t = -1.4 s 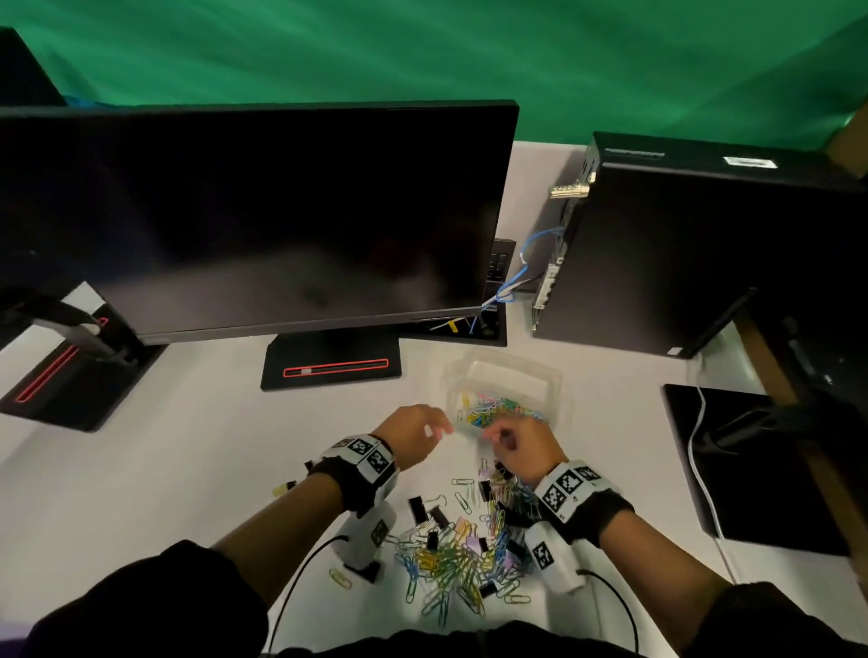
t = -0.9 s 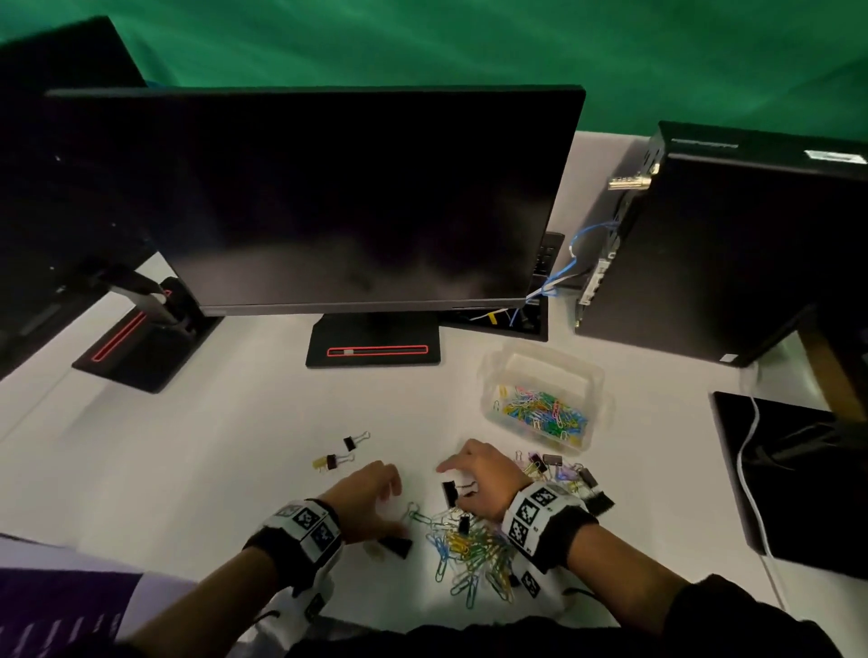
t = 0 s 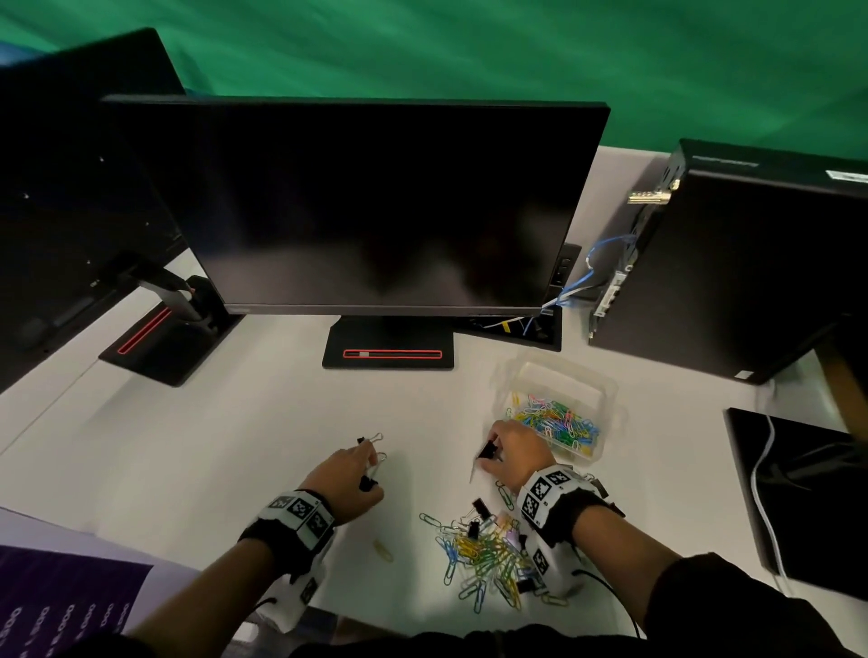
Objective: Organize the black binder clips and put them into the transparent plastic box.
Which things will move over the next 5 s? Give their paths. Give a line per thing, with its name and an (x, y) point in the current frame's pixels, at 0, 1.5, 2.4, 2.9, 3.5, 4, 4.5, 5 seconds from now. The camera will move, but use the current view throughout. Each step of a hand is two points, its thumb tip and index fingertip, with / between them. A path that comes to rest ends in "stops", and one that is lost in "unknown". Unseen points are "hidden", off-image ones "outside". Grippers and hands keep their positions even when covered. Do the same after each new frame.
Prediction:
medium black binder clip: (488, 450) hidden hidden (511, 462) stops
small black binder clip: (473, 529) (473, 529) (473, 529) (473, 529) (469, 522) (466, 516) (471, 503) (471, 503)
bunch of colored paper clips: (483, 556) (483, 556) (483, 556) (483, 556) (472, 556) (454, 538) (484, 549) (484, 549)
left hand: (379, 483)/(375, 462) (468, 523)/(469, 457) (396, 530)/(392, 522) (440, 518)/(440, 502) (437, 514)/(434, 507) (433, 512)/(432, 510) (456, 475)/(456, 473) (533, 409)/(531, 404)
right hand: (479, 456)/(490, 438) (495, 481)/(474, 456) (490, 481)/(480, 480) (570, 424)/(556, 416) (487, 585)/(472, 536) (476, 544)/(466, 533) (538, 461)/(537, 449) (565, 437)/(557, 427)

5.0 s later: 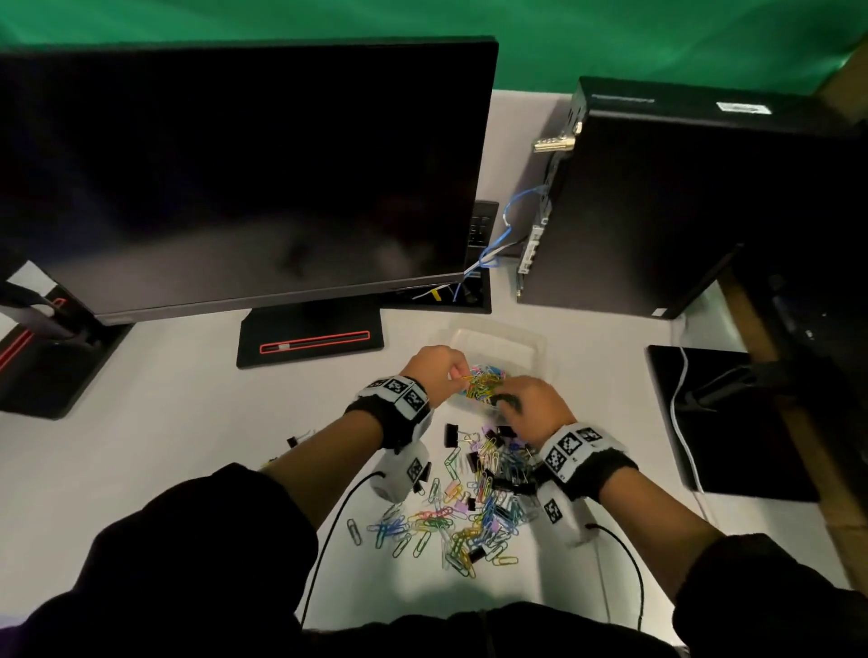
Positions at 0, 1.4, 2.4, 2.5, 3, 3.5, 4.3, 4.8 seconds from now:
small black binder clip: (426, 471) (426, 471) (423, 474) (422, 475) (397, 465) hidden hidden hidden
small black binder clip: (416, 486) (416, 486) hidden hidden (396, 488) (396, 485) (403, 468) (385, 443)
left hand: (466, 379)/(464, 374) (406, 461)/(413, 448) (420, 484)/(427, 447) (424, 487)/(430, 455) (395, 467)/(409, 450) (403, 491)/(394, 470) (407, 470)/(408, 471) (379, 436)/(383, 448)
right hand: (501, 402)/(493, 392) (471, 480)/(458, 472) (461, 509)/(460, 499) (460, 508)/(459, 498) (540, 484)/(537, 480) (492, 472)/(477, 462) (409, 484)/(409, 483) (452, 468)/(449, 477)

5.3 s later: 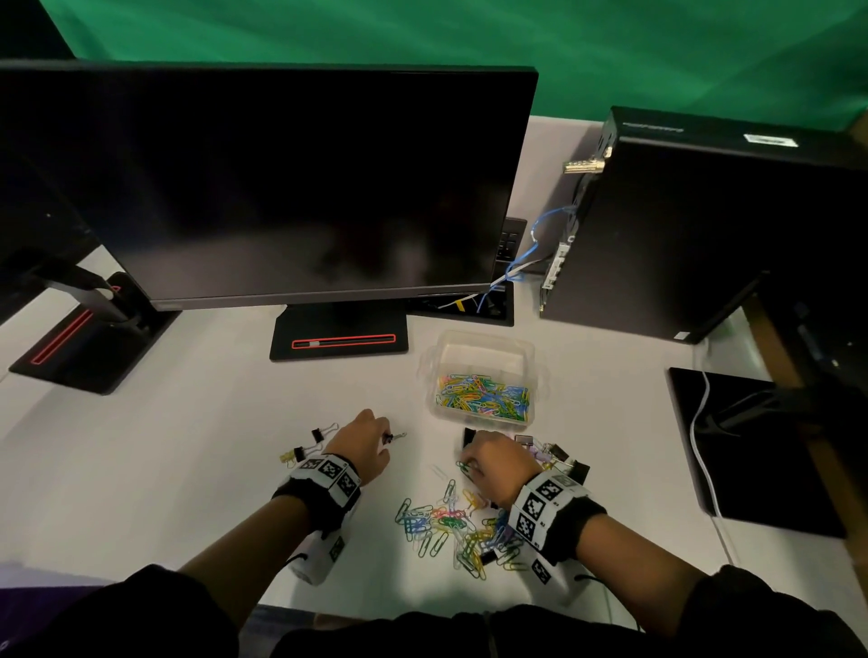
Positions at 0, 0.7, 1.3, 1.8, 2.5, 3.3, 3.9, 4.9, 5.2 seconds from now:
bunch of colored paper clips: (442, 524) (442, 524) (442, 524) (442, 524) (446, 526) (429, 517) (438, 503) (476, 399) (480, 393)
left hand: (386, 443)/(387, 432) (435, 471)/(469, 457) (429, 483)/(472, 461) (451, 519)/(459, 505) (442, 535)/(452, 504) (418, 533)/(420, 477) (434, 516)/(434, 483) (437, 467)/(431, 462) (455, 392)/(452, 389)
right hand: (475, 465)/(462, 460) (504, 464)/(484, 457) (485, 491)/(471, 478) (478, 503)/(476, 490) (504, 485)/(508, 481) (436, 545)/(427, 476) (449, 501)/(447, 491) (493, 405)/(479, 405) (520, 403)/(502, 398)

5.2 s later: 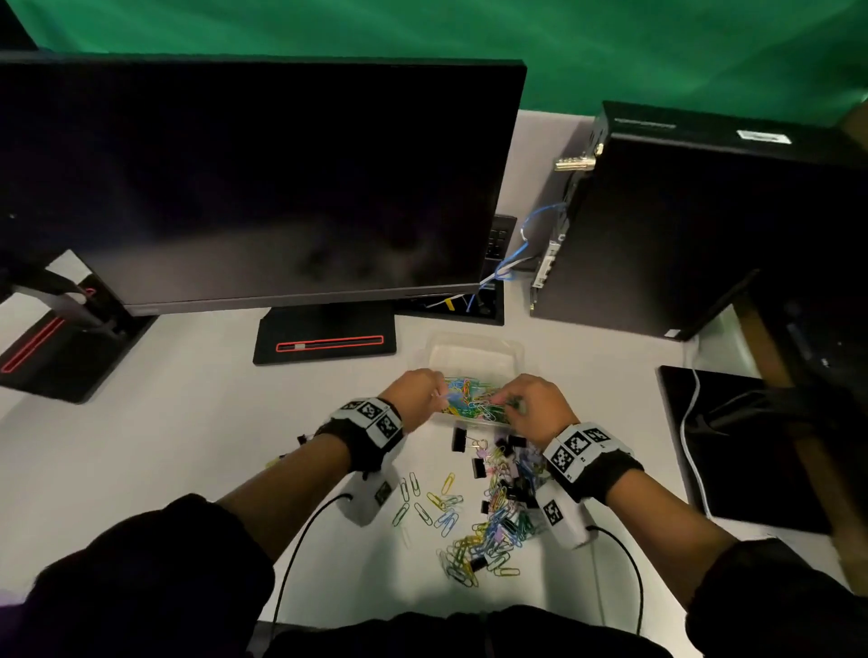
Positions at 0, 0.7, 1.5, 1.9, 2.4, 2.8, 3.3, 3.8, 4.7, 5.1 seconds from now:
tiny black binder clip: (484, 507) (484, 507) (485, 510) (482, 512) (451, 502) (426, 479) (396, 453) (394, 454) stops
left hand: (445, 397)/(441, 393) (451, 387)/(448, 402) (491, 516)/(491, 494) (490, 517)/(486, 502) (454, 503)/(455, 494) (443, 481)/(444, 471) (400, 452)/(404, 440) (404, 532)/(409, 462) (428, 510)/(423, 491) (425, 503)/(421, 488)
right hand: (511, 407)/(492, 401) (514, 526)/(507, 511) (533, 527)/(530, 515) (520, 546)/(517, 508) (529, 526)/(516, 506) (527, 496)/(521, 487) (493, 395)/(488, 390) (464, 491)/(447, 463) (440, 506)/(438, 499) (460, 467)/(464, 465)

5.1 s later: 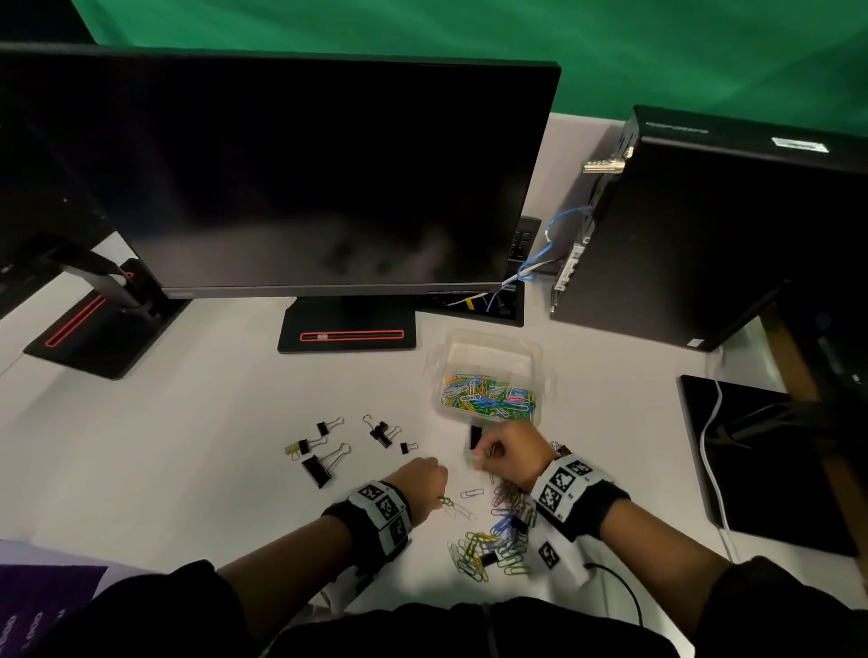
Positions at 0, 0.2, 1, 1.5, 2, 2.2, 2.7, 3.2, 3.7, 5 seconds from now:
small black binder clip: (490, 558) (490, 558) (490, 558) (490, 558) (490, 558) (490, 558) (490, 558) (490, 558) (490, 557) (488, 534)
left hand: (438, 495)/(434, 481) (426, 486)/(432, 477) (462, 389)/(462, 393) (458, 382)/(476, 376) (413, 516)/(405, 494) (416, 512)/(413, 502) (465, 538)/(472, 509) (473, 576)/(472, 516) (470, 537)/(470, 519) (474, 390)/(471, 387)
right hand: (474, 461)/(478, 460) (497, 396)/(499, 397) (459, 528)/(447, 476) (475, 511)/(463, 507) (482, 497)/(468, 498) (483, 503)/(471, 501) (514, 418)/(501, 414) (502, 419)/(497, 410) (514, 575)/(486, 512) (502, 393)/(494, 400)

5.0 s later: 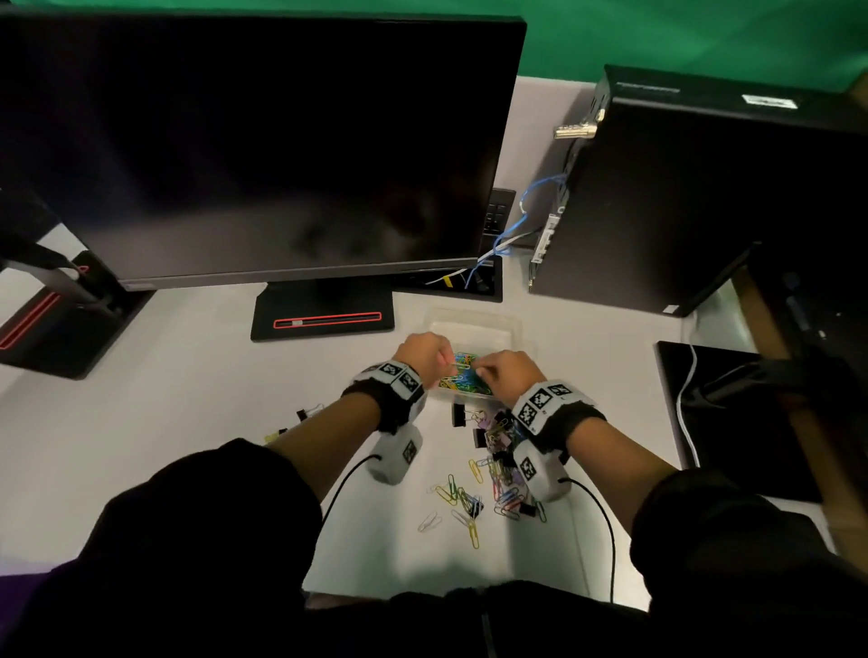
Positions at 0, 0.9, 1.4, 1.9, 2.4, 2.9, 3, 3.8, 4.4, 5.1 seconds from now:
small black binder clip: (475, 509) (472, 506) (467, 511) (462, 514) (464, 513) (468, 505) (468, 503) (408, 456) (408, 448) hidden
small black binder clip: (528, 510) (530, 508) (529, 510) (529, 511) (527, 505) (530, 502) (533, 504) (536, 496) (584, 509) hidden
left hand: (454, 368)/(451, 365) (473, 525)/(485, 490) (466, 523)/(466, 504) (456, 467)/(458, 464) (463, 521)/(462, 495) (466, 510)/(466, 490) (465, 507)/(469, 486) (411, 459)/(410, 441) (416, 455)/(413, 441) (425, 468)/(432, 435)
right hand: (482, 370)/(476, 377) (518, 517)/(516, 495) (522, 511)/(515, 500) (525, 513)/(517, 495) (517, 512)/(522, 496) (518, 506)/(525, 500) (519, 506)/(520, 486) (526, 503)/(523, 485) (561, 511)/(554, 485) (511, 468)/(499, 456)

